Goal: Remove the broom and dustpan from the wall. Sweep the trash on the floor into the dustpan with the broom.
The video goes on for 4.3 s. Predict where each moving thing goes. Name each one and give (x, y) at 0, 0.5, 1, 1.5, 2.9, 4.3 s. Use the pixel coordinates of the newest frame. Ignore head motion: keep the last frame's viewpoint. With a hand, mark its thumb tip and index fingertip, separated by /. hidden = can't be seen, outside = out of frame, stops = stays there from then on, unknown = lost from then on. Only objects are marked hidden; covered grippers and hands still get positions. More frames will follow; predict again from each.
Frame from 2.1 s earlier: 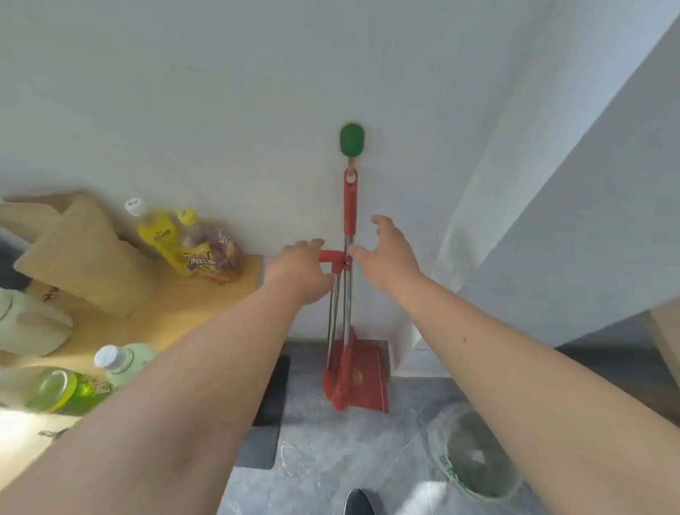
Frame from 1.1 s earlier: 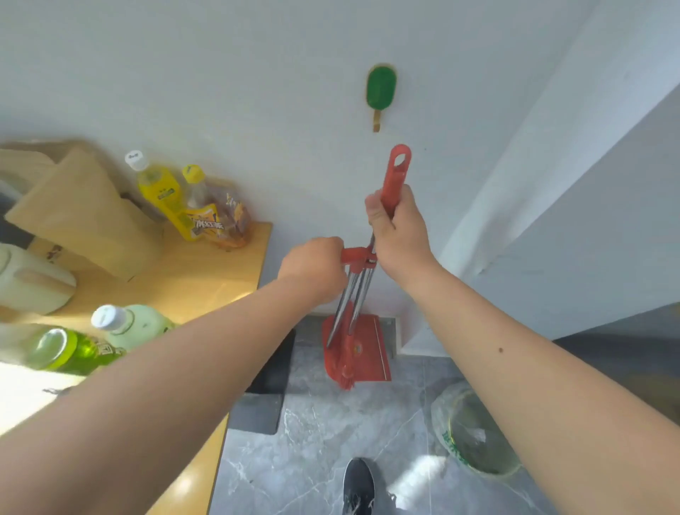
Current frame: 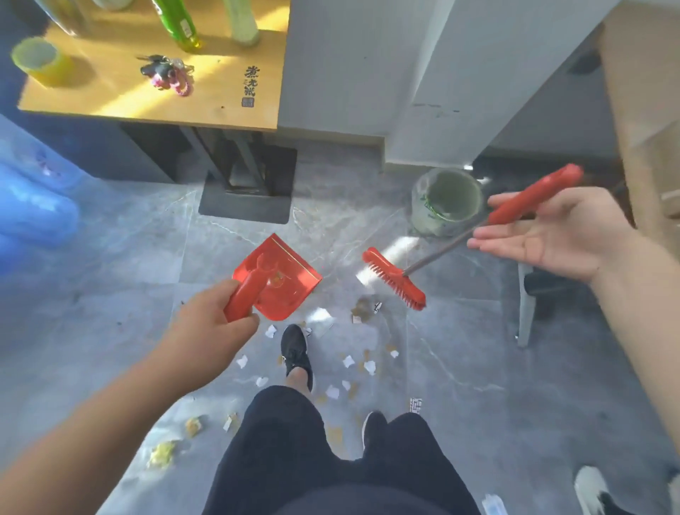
red broom with metal shaft: (452, 245) (447, 387) (434, 371) (377, 410) (284, 457) outside
red long-handled dustpan: (276, 277) (323, 449) (332, 510) (305, 513) outside outside
paper and cardboard scraps: (345, 366) (345, 366) (345, 366) (345, 366) (284, 397) (240, 438)
left hand: (251, 319)/(243, 320) outside outside (313, 507)/(316, 484) outside outside
right hand: (536, 212)/(498, 207) (485, 436)/(483, 433) (447, 416)/(437, 410) (391, 471)/(376, 461) outside outside

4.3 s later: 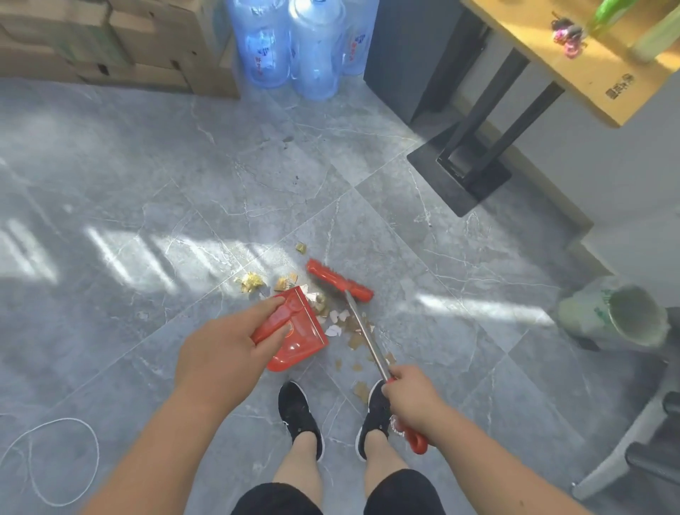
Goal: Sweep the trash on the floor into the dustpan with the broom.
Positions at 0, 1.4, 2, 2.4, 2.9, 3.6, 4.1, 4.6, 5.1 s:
red broom with metal shaft: (361, 327) (341, 335) (222, 411) (251, 425) (361, 479) outside outside outside outside
red long-handled dustpan: (291, 330) (303, 427) outside outside outside outside outside outside outside
paper and cardboard scraps: (331, 316) (339, 335) (339, 335) (339, 335) (363, 393) outside outside (469, 512) (411, 426)
left hand: (285, 326)/(285, 295) (247, 429)/(232, 393) outside/(91, 510) outside outside outside outside outside outside
right hand: (398, 391)/(391, 391) (402, 384)/(388, 383) (247, 449)/(254, 446) (294, 458)/(293, 465) outside outside outside outside outside

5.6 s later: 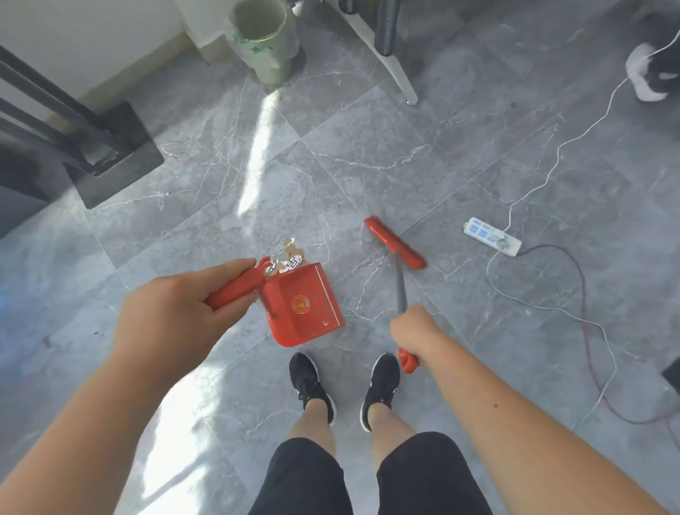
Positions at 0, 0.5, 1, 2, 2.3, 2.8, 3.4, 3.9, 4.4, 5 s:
red broom with metal shaft: (401, 285) (279, 335) (202, 344) (128, 326) (100, 296) (152, 323) (166, 307) (155, 346) (158, 362) (113, 400)
red long-handled dustpan: (300, 305) (177, 339) (25, 351) outside outside outside (13, 412) (10, 418) outside outside
paper and cardboard scraps: (286, 260) (286, 260) (265, 275) (252, 295) (252, 295) (252, 295) (252, 295) (252, 295) (252, 295) (226, 312)
left hand: (255, 297)/(258, 260) (140, 313)/(145, 283) outside outside outside outside outside outside outside outside
right hand: (402, 334)/(397, 331) (269, 395)/(264, 388) (193, 402)/(192, 393) (144, 373)/(149, 372) (129, 325)/(138, 331) (193, 335)/(200, 333) (200, 333)/(205, 332) (178, 376)/(167, 373) (166, 408)/(171, 403) (119, 454)/(112, 451)

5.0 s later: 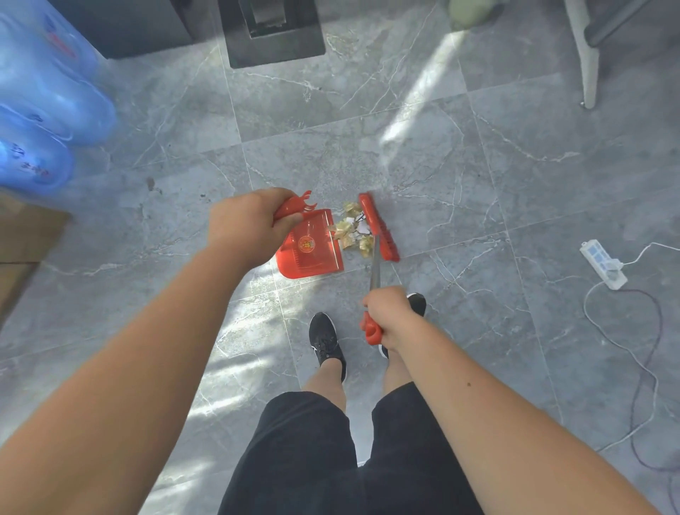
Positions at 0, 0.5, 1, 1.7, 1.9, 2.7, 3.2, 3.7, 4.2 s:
red broom with metal shaft: (376, 263) (339, 284) (346, 283) (336, 252) (362, 269) (365, 287) (318, 293) (303, 291) (315, 279)
red long-handled dustpan: (307, 244) (297, 252) (294, 255) (289, 267) (292, 266) (277, 274) (267, 275) (259, 273) (259, 268)
paper and cardboard scraps: (353, 229) (317, 246) (315, 246) (314, 252) (313, 253) (301, 263) stops
left hand: (298, 210)/(294, 201) (283, 218)/(280, 208) (275, 223)/(272, 212) (236, 255)/(232, 245) (239, 254)/(236, 245) (229, 260)/(226, 251) (234, 248)/(230, 238) (220, 252)/(217, 244) (216, 257)/(213, 246)
right hand: (373, 314)/(363, 308) (342, 335)/(340, 333) (358, 329)/(360, 323) (368, 291)/(366, 294) (394, 314)/(389, 317) (365, 342)/(360, 335) (338, 335)/(337, 334) (317, 338)/(316, 338) (338, 331)/(335, 330)

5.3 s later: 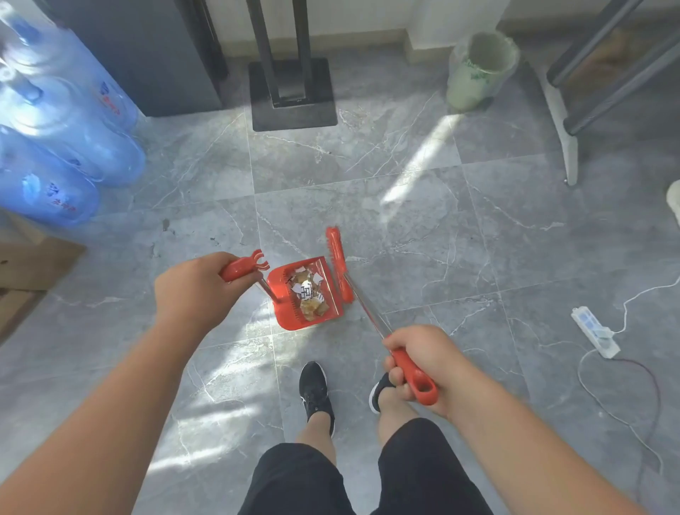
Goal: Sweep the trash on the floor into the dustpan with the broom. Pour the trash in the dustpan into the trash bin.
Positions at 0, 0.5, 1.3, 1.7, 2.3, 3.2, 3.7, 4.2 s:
red broom with metal shaft: (365, 305) (511, 225) outside outside outside outside outside outside
red long-handled dustpan: (303, 294) (429, 204) outside outside outside outside outside outside
paper and cardboard scraps: (308, 293) (371, 221) (493, 88) (527, 5) outside outside outside outside
left hand: (262, 269)/(244, 273) (394, 161)/(370, 163) outside outside outside outside outside outside
right hand: (387, 350)/(388, 350) (526, 264)/(539, 258) outside outside outside outside outside outside

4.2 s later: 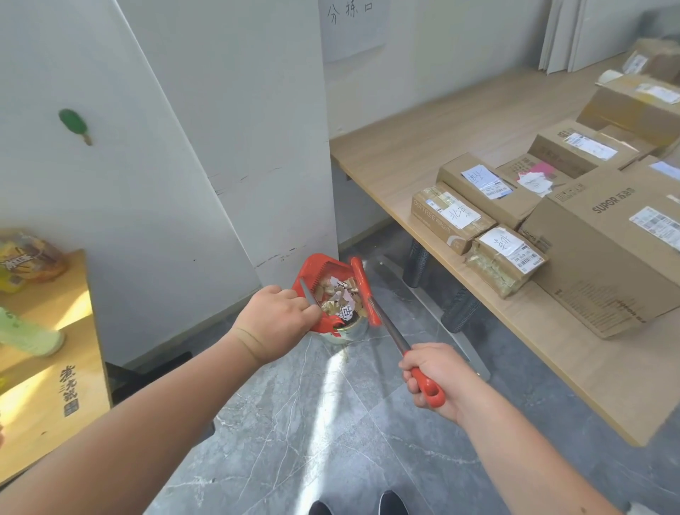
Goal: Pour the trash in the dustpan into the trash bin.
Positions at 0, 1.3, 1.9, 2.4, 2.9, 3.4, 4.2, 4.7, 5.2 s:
red broom with metal shaft: (389, 326) (397, 336) (420, 347) (417, 358) (405, 350) (399, 340) (406, 343) (403, 362) (391, 359)
red long-handled dustpan: (322, 290) (334, 278) (335, 287) (348, 351) (368, 385) (355, 367) (344, 367) (338, 365) (337, 368)
paper and cardboard scraps: (339, 299) hidden (340, 320) stops
left hand: (292, 326)/(295, 325) (309, 307)/(310, 312) (285, 285)/(258, 294) (294, 383)/(275, 376) (329, 411)/(322, 405) (322, 400)/(313, 398) (307, 402)/(297, 401) (303, 398)/(293, 399) (306, 380)/(294, 394)
right hand: (405, 373)/(409, 366) (411, 392)/(416, 384) (444, 417)/(440, 402) (423, 406)/(420, 400) (403, 387)/(402, 381) (393, 374)/(392, 370) (407, 384)/(405, 378) (421, 407)/(418, 396) (406, 401)/(403, 396)

